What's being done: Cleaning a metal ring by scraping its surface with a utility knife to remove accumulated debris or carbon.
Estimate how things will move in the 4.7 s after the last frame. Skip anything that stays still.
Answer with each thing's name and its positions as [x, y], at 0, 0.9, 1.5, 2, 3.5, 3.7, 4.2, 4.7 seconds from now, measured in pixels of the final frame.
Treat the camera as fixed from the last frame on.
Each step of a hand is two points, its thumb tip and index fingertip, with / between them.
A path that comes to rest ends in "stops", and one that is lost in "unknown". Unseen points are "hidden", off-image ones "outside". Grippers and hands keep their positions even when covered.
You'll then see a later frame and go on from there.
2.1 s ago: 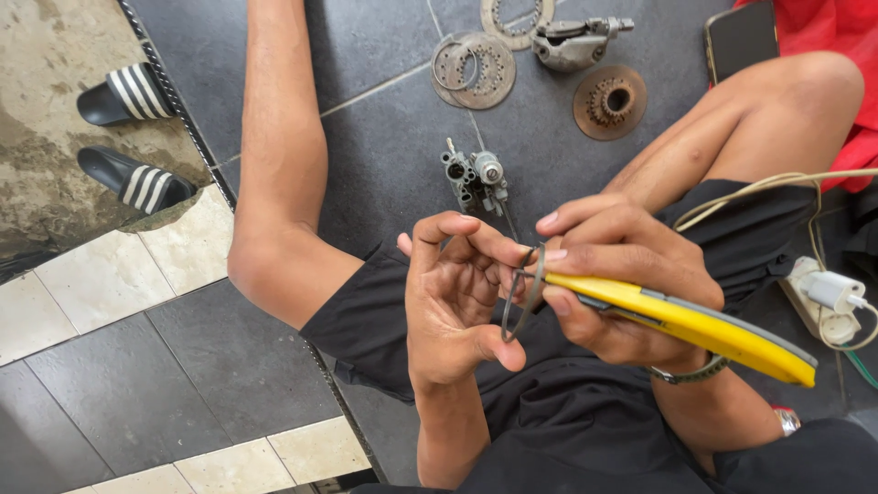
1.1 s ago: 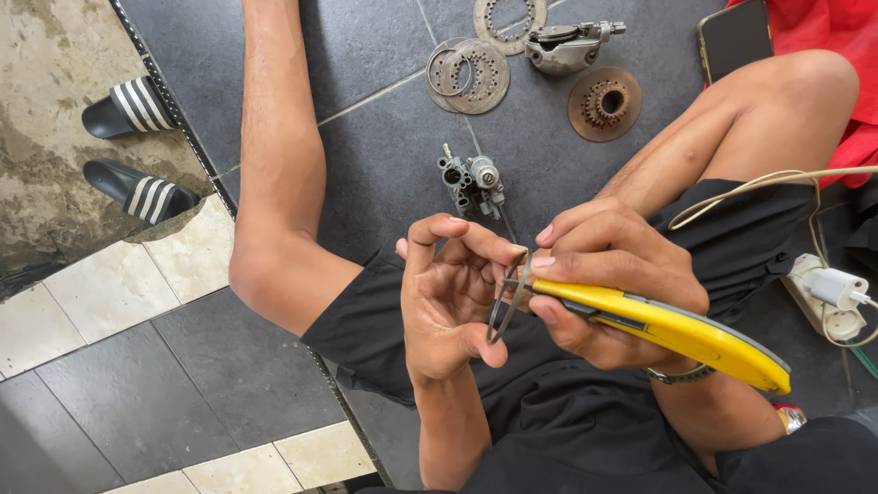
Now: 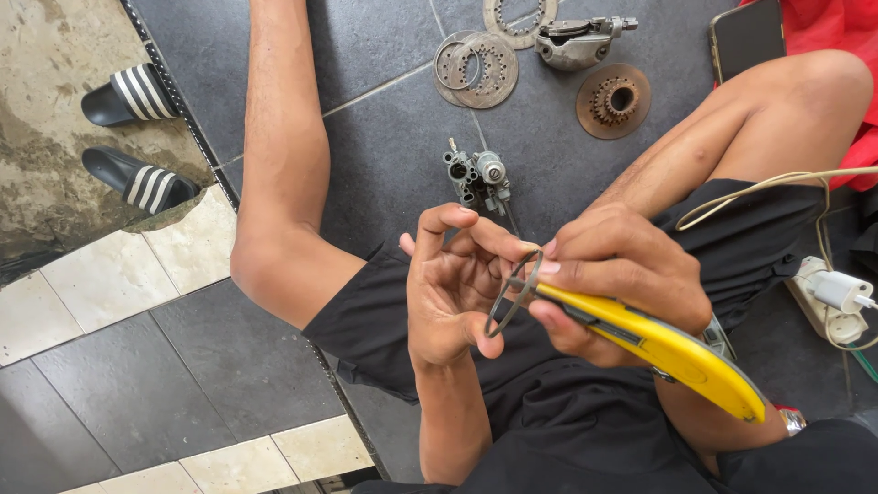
thin split metal ring: [513, 292] [517, 288] [514, 287] [514, 295] [511, 305] [511, 313] [509, 319] [515, 289]
yellow and grey utility knife: [648, 338] [655, 344] [652, 336] [647, 339] [642, 356] [639, 359] [643, 355] [637, 332]
left hand: [494, 344]/[460, 212] [500, 341]/[457, 211] [491, 339]/[463, 209] [495, 338]/[464, 211] [494, 336]/[472, 195] [497, 343]/[475, 199] [492, 353]/[470, 211] [501, 341]/[455, 197]
right hand: [534, 303]/[545, 279] [534, 296]/[545, 278] [535, 293]/[545, 269] [533, 301]/[546, 278] [532, 312]/[547, 295] [527, 318]/[541, 306] [543, 310]/[554, 291] [538, 283]/[548, 259]

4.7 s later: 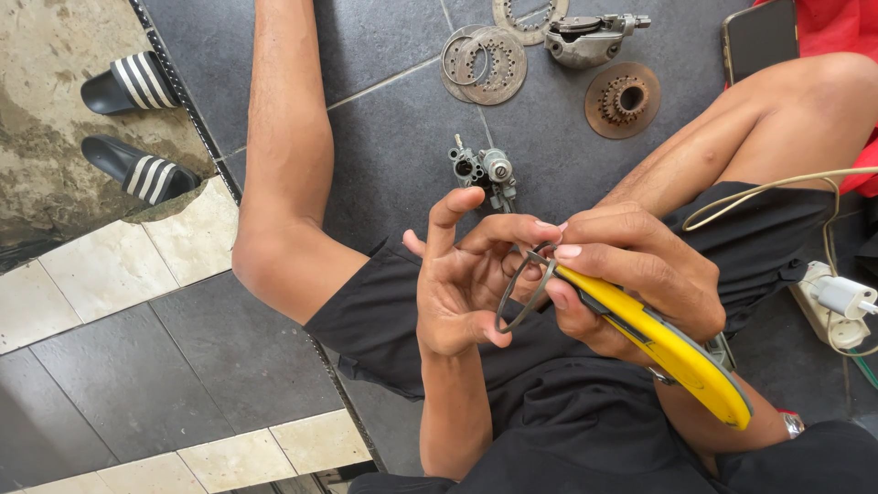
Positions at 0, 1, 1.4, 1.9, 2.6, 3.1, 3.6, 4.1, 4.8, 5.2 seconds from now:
yellow and grey utility knife: [652, 333] [646, 336] [644, 336] [654, 331] [651, 340] [635, 352] [636, 359] [639, 356] [641, 359] [637, 364]
left hand: [509, 337]/[467, 189] [497, 329]/[480, 219] [499, 312]/[483, 293] [503, 311]/[484, 300] [500, 318]/[480, 297] [499, 317]/[480, 295] [500, 322]/[480, 299] stops
right hand: [550, 280]/[563, 256] [542, 285]/[554, 264] [543, 284]/[553, 264] [553, 281]/[563, 257] [547, 283]/[555, 263] [531, 305]/[541, 276] [526, 305]/[537, 283] [534, 299]/[547, 279] [536, 297]/[548, 272] [529, 303]/[546, 284]

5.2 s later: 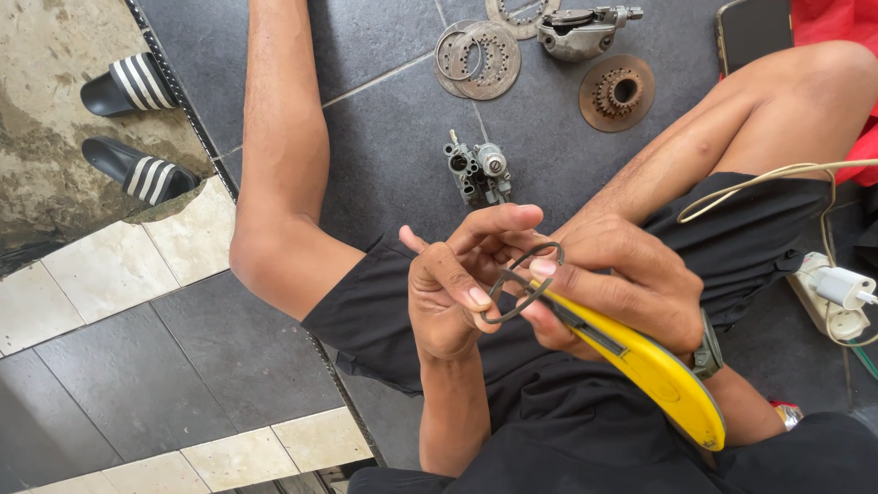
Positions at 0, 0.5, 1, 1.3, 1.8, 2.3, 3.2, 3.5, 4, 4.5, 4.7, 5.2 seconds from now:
yellow and grey utility knife: [631, 357] [624, 350] [612, 358] [608, 364] [617, 357] [638, 350] [635, 355] [632, 358] [627, 363] [629, 351] stops

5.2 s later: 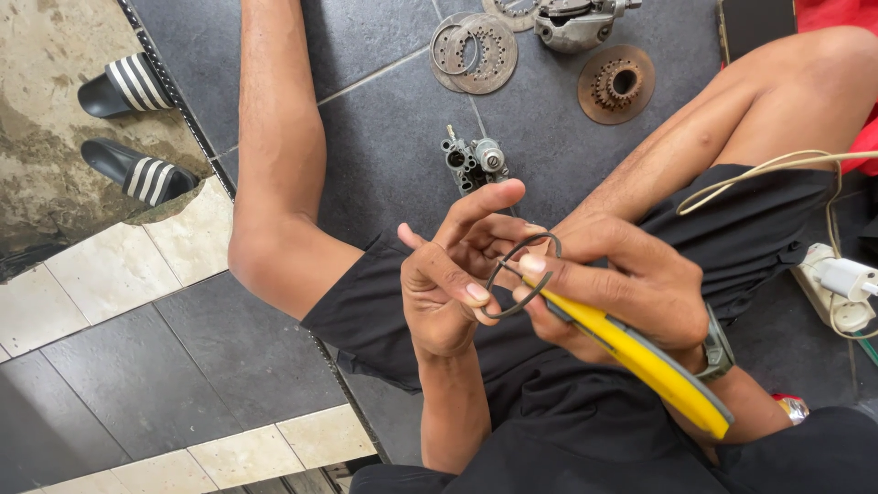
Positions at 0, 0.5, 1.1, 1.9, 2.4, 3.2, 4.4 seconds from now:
thin split metal ring: [521, 274] [519, 273] [519, 271] [495, 275] [491, 271] [557, 287] [503, 301]
yellow and grey utility knife: [624, 346] [621, 349] [625, 346] [647, 373] [651, 358] [644, 275] [665, 345]
left hand: [498, 312]/[482, 297] [500, 309]/[481, 297] [498, 307]/[482, 297] [480, 326]/[463, 297] [492, 325]/[441, 261] [550, 331]/[490, 251] [502, 367]/[466, 244]
right hand: [522, 290]/[528, 270] [519, 294]/[522, 278] [524, 287]/[527, 271] [540, 298]/[521, 282] [554, 283]/[538, 270] [527, 273]/[513, 260] [554, 319]/[585, 291]

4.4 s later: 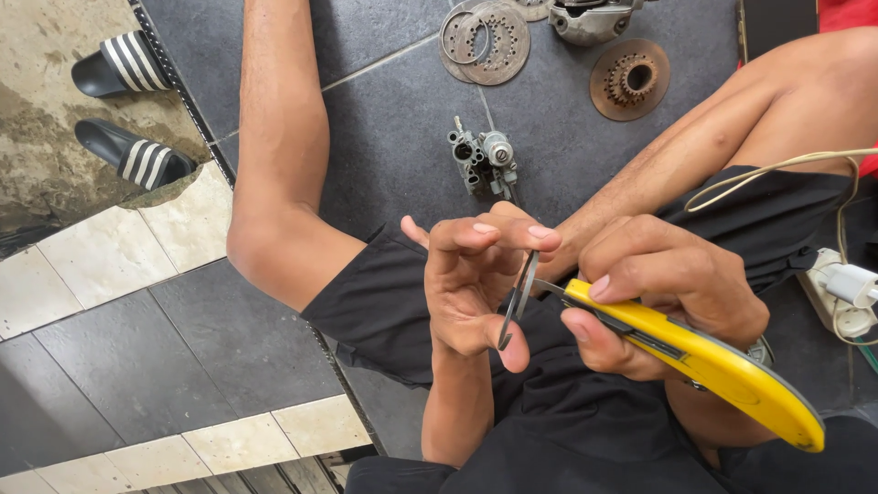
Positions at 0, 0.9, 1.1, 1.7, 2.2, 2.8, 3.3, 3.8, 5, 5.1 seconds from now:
thin split metal ring: [519, 298] [529, 301] [530, 299] [527, 299] [518, 300] [516, 305] [513, 302] [512, 299] [601, 257] [627, 222]
yellow and grey utility knife: [686, 350] [685, 352] [694, 346] [687, 344] [653, 358] [649, 389] [645, 386] [646, 383] outside outside
left hand: [514, 364]/[483, 237] [503, 358]/[485, 241] [503, 353]/[485, 240] [505, 361]/[483, 244] [506, 362]/[467, 243] [510, 365]/[463, 244] [508, 362]/[462, 241] [509, 363]/[464, 238] [566, 331]/[717, 138] [547, 312]/[790, 71]
right hand: [569, 318]/[605, 291] [559, 319]/[578, 292] [565, 316]/[588, 291] [562, 319]/[580, 291] [538, 331]/[561, 300] [541, 355]/[544, 328] [562, 337]/[562, 310] [541, 344]/[545, 320] [786, 254]/[862, 189] [785, 235]/outside

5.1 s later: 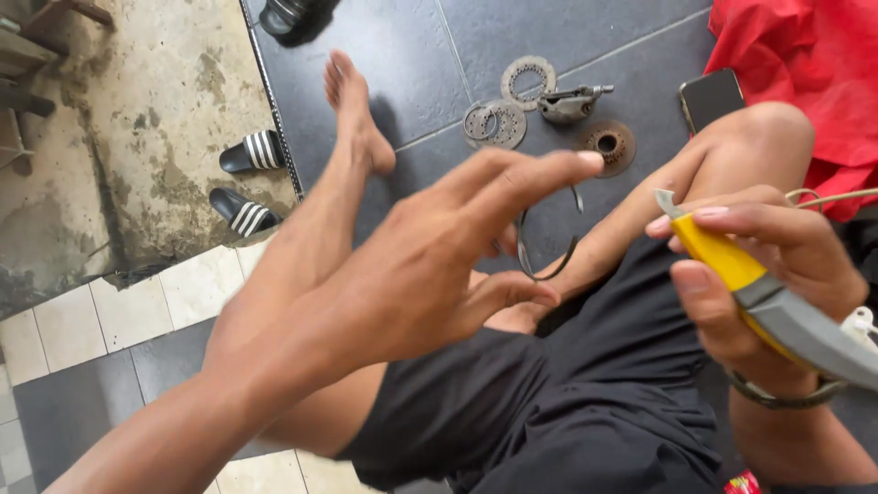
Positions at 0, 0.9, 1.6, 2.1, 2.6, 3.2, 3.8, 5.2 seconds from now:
thin split metal ring: [549, 231] [508, 181] [506, 186] [509, 190] [510, 196] [507, 199] [504, 208] [500, 211]
yellow and grey utility knife: [768, 302] [617, 221] [605, 214] [598, 209] [602, 215] [604, 220] [598, 228] [595, 228]
left hand: [520, 294]/[586, 163] [522, 229]/[507, 132] [520, 218]/[499, 145] [517, 223]/[499, 148] [517, 233]/[503, 153] [514, 233]/[498, 155] [511, 229]/[499, 167] [500, 235]/[507, 189]
right hand: [682, 272]/[721, 220] [555, 232]/[559, 192] [540, 227]/[542, 191] [540, 225]/[539, 190] [545, 233]/[542, 198] [542, 235]/[541, 199] [535, 245]/[536, 206] [533, 249]/[534, 218]

